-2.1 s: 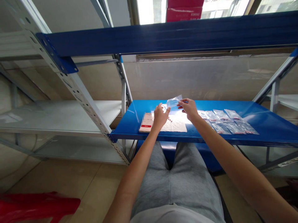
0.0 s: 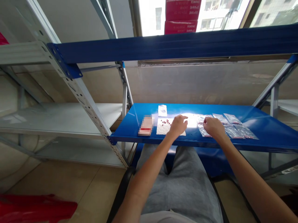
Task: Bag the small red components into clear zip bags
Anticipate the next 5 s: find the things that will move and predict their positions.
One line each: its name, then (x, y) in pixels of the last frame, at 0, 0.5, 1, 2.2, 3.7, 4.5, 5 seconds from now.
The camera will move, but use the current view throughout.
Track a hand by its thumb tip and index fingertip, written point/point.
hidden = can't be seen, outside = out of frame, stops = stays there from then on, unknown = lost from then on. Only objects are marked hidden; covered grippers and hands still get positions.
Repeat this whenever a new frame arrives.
clear zip bag: (204, 130) (205, 132) (200, 131) (189, 130) (189, 132) (185, 129) (184, 125)
left hand: (186, 120)/(189, 117) (205, 135)/(206, 131) (195, 132)/(200, 130) (189, 128)/(189, 129) (188, 128)/(187, 130) (180, 127)/(179, 130) (182, 125)/(181, 125)
right hand: (204, 123)/(203, 124) (206, 131)/(204, 133) (200, 126)/(200, 124) (191, 125)/(195, 131) (191, 129)/(193, 135) (191, 131)/(196, 136) (193, 122)/(192, 124)

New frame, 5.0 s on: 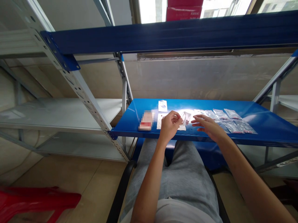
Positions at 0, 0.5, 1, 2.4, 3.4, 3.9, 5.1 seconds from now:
clear zip bag: (185, 118) (181, 122) (181, 122) (174, 111) stops
left hand: (183, 119)/(181, 119) (177, 118)/(179, 116) (175, 118)/(178, 115) (178, 119)/(172, 108) (177, 119)/(171, 108) stops
right hand: (193, 116)/(192, 119) (190, 121)/(189, 123) (189, 120)/(188, 123) (174, 113)/(176, 111) (174, 110)/(177, 110) (175, 115)/(176, 114) (173, 114)/(175, 112)

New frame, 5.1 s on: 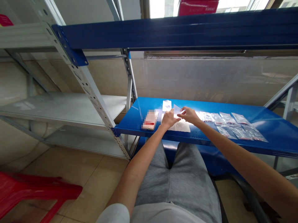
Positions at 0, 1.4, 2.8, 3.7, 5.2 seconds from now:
clear zip bag: (177, 111) (181, 106) (167, 106) stops
clear zip bag: (205, 116) (205, 116) (205, 116) (201, 121) (201, 119)
left hand: (181, 119)/(174, 109) (174, 111)/(178, 99) unknown
right hand: (178, 115)/(180, 113) (183, 107)/(185, 103) (171, 110)/(169, 108) (202, 124)/(200, 121) (200, 119)/(197, 122)

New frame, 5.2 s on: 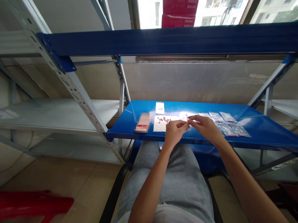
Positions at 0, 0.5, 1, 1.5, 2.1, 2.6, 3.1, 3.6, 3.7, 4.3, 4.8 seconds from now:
clear zip bag: (188, 120) (186, 122) (188, 123) (187, 123) (187, 126) (184, 128) (180, 125) (181, 125) (181, 125) (180, 126) (175, 122)
left hand: (191, 123)/(191, 125) (194, 125)/(191, 128) (194, 128)/(190, 130) (190, 125)/(187, 129) (181, 126)/(186, 125) (183, 123)/(183, 122) (180, 121)/(178, 119) (178, 126)/(177, 120) (177, 127)/(177, 120) (176, 128)/(176, 121) (173, 122)/(172, 118)
right hand: (188, 120)/(187, 123) (186, 123)/(186, 126) (187, 126)/(187, 128) (187, 125)/(188, 130) (190, 126)/(191, 133) (187, 122)/(186, 127) (186, 126)/(184, 123) (186, 124)/(186, 123) (186, 124)/(186, 124) (184, 128)/(185, 127) (188, 123)/(189, 122)

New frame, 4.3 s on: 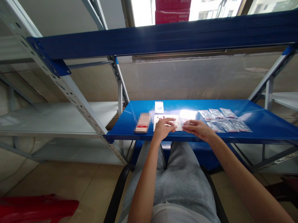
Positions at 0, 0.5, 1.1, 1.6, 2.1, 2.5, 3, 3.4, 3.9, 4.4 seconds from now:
clear zip bag: (180, 125) (175, 121) (175, 112) (174, 112) (174, 112) (174, 111) (174, 109) (173, 108) (172, 107) (169, 108)
left hand: (176, 127)/(176, 120) (172, 120)/(171, 116) (178, 120)/(173, 108) (179, 119)/(172, 111) (178, 119)/(171, 114) (178, 119)/(171, 114) (177, 118)/(170, 109) (176, 115)/(171, 105) (171, 107)/(166, 101) (168, 103)/(165, 97)
right hand: (184, 126)/(185, 125) (188, 121)/(189, 120) (178, 113)/(178, 110) (173, 114)/(175, 110) (173, 111)/(176, 110) (172, 110)/(175, 109) (171, 105)/(175, 107) (176, 105)/(176, 105) (175, 109)/(179, 105) (175, 109)/(172, 108)

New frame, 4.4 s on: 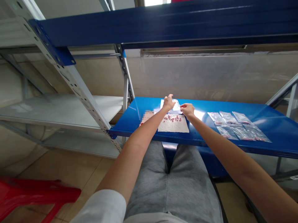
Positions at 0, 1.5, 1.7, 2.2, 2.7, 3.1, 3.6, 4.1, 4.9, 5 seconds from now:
clear zip bag: (227, 132) (225, 131) (221, 128) (208, 134) (210, 128) (209, 133) (207, 131) (203, 129) (200, 129) (200, 129)
left hand: (175, 102)/(173, 95) (209, 129)/(208, 125) (210, 136)/(210, 131) (202, 129)/(201, 125) (204, 132)/(205, 133) (213, 132)/(209, 133) (211, 132)/(206, 134) (205, 128)/(204, 133) (197, 128)/(198, 132) (196, 128)/(198, 131)
right hand: (182, 109)/(179, 108) (221, 126)/(222, 125) (217, 131)/(219, 129) (212, 141)/(208, 141) (214, 135)/(213, 136) (206, 127)/(206, 131) (207, 130)/(202, 130) (208, 132)/(199, 126) (201, 131)/(200, 130) (201, 131)/(201, 129)

